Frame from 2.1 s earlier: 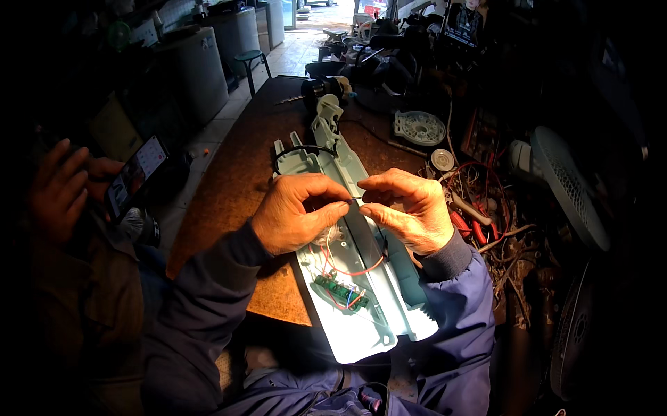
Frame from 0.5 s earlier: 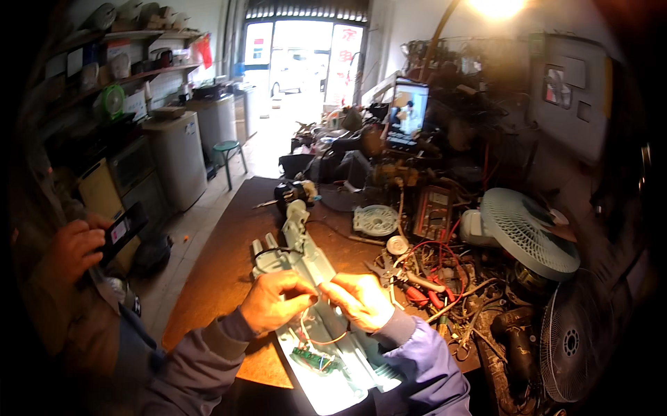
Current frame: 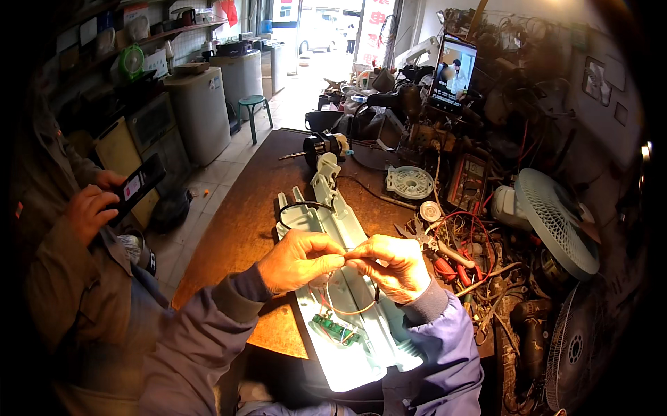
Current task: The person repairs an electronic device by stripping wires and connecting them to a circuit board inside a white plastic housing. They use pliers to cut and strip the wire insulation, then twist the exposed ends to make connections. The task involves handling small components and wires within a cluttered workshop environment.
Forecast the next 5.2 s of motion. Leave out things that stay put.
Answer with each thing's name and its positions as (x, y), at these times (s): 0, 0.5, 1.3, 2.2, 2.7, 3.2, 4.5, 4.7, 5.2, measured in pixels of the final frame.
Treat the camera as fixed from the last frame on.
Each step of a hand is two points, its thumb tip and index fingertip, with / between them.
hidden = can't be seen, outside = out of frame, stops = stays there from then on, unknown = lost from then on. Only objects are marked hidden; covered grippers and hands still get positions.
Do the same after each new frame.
white housing half with circuit board: (322, 303) (322, 303) (322, 303) (322, 303) (322, 303) (322, 303) (279, 288) (284, 289) (287, 289)
white housing half with threaded end: (368, 283) (368, 283) (368, 283) (368, 283) (368, 283) (368, 273) (328, 274) (340, 274) (335, 275)
black sleeved cable with thin wires: (289, 207) (288, 207) (306, 203) (309, 202) (307, 202) (289, 204) (278, 196) stops
left hand: (340, 263)/(345, 262) (344, 265)/(346, 258) (301, 228)/(305, 227) (296, 222)/(300, 219) (312, 220)/(314, 219) (297, 243)/(296, 245) (264, 226)/(256, 223) (270, 228)/(261, 225) (271, 224)/(262, 223)
right hand: (351, 265)/(347, 255) (352, 256)/(359, 260) (433, 229)/(433, 236) (424, 261)/(430, 263) (391, 292)/(400, 285) (387, 291)/(387, 284) (348, 324)/(349, 290) (370, 309)/(368, 305) (454, 224)/(452, 223)

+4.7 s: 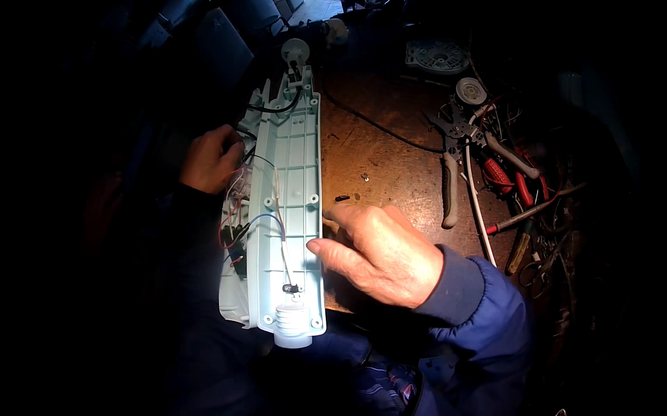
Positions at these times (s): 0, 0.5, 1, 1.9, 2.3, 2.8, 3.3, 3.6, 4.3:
grey-handled wire stripper pliers: (457, 130) (457, 130) (458, 132) (488, 115) (494, 117) (495, 119) (489, 114) (497, 108) (497, 108)
black sleeved cable with thin wires: (250, 108) (243, 105) (243, 106) (238, 107) (240, 105) (219, 104) (207, 117) (215, 114) (222, 115)
left hand: (239, 146)/(235, 146) (241, 142)/(238, 143) (242, 144)/(240, 144) (246, 146)/(244, 147) (247, 144)/(245, 145) (242, 124)/(248, 123) (248, 125)/(261, 124) (256, 121)/(269, 117) (283, 125)/(293, 125)
right hand: (324, 246)/(338, 238) (496, 100)/(495, 101) (449, 184)/(478, 186) (508, 163)/(523, 162) (497, 146)/(508, 147) (491, 147)/(501, 145) (456, 148)/(463, 146) (301, 237)/(299, 210) (375, 173)/(378, 173)

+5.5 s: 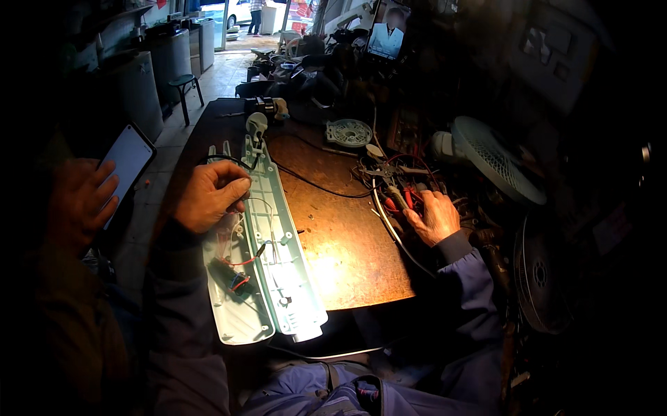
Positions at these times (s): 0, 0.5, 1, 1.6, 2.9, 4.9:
white housing half with circuit board: (231, 255) (231, 255) (231, 255) (231, 255) (227, 252) (241, 240)
grey-handled wire stripper pliers: (387, 173) (385, 172) (461, 142) (301, 384) (371, 306) (334, 305)
black sleeved cable with thin wires: (219, 157) (212, 158) (220, 156) (205, 166) stops
left hand: (246, 182)/(247, 184) (245, 182)/(247, 185) (242, 174)/(245, 167) outside/(304, 375) (249, 344)/(244, 335) (272, 273)/(270, 263)
right hand: (405, 211)/(420, 195) (398, 194)/(411, 188) (474, 190)/(473, 188) (320, 396)/(316, 389) (328, 332)/(334, 316) (342, 318)/(356, 316)

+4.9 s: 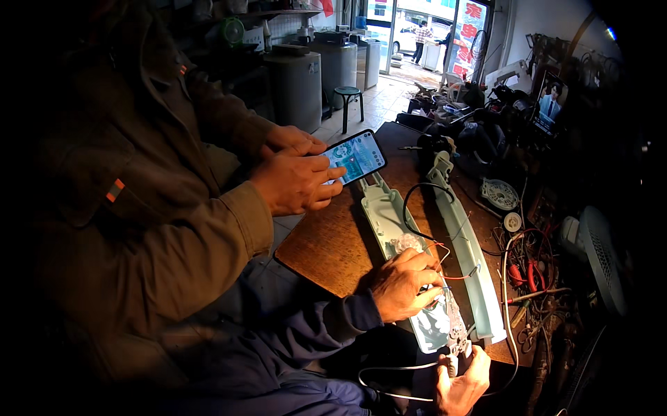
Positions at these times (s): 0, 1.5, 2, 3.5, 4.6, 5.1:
grey-handled wire stripper pliers: (456, 335) (452, 324) (451, 323) (450, 326) (448, 324) (457, 334)
right hand: (462, 347)/(471, 349) (442, 359)/(472, 346) (440, 358)/(469, 345) (434, 363)/(464, 341) (432, 361)/(462, 341) (444, 370)/(480, 345)

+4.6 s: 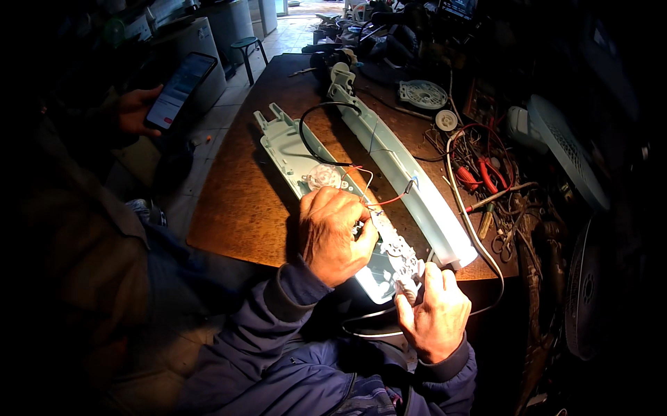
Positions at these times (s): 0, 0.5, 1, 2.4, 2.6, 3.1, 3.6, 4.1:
white housing half with circuit board: (328, 196) (330, 197) (335, 189) (335, 189) (335, 189) (335, 189) (335, 189) (334, 183)
grey-handled wire stripper pliers: (399, 255) (412, 265) (496, 188) (469, 172) (465, 170) (471, 168) stops
left hand: (367, 223)/(364, 221) (368, 224)/(364, 221) (375, 285)/(370, 255) (350, 102)/(344, 98) (393, 118)/(387, 114) (347, 133)/(348, 119) (332, 168)/(332, 158) (313, 173)/(298, 141)
right hand: (399, 298)/(425, 269) (415, 306)/(447, 269) (494, 215)/(518, 191) (470, 200)/(497, 174) (468, 201)/(496, 174) (470, 198)/(500, 176) (489, 186)/(497, 179) (461, 239)/(466, 225)

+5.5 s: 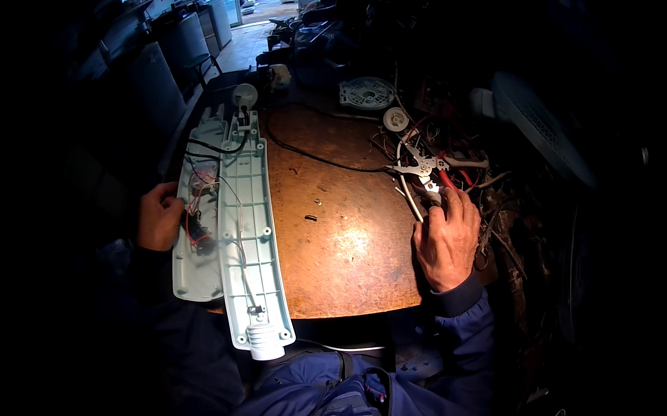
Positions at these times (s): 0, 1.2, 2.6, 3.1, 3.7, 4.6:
white power cord: (410, 198) (440, 164) (441, 166) (439, 165) (442, 175) (430, 216)
left hand: (176, 200)/(180, 185) (179, 203)/(182, 192) (185, 201)/(185, 185) (180, 206)/(182, 189) (192, 193)/(188, 181) (185, 191)/(183, 178)
right hand: (429, 224)/(439, 210) (478, 181)/(477, 173) (479, 183)/(479, 175) (476, 182)/(477, 176) (473, 187)/(477, 175) (273, 351)/(274, 314)

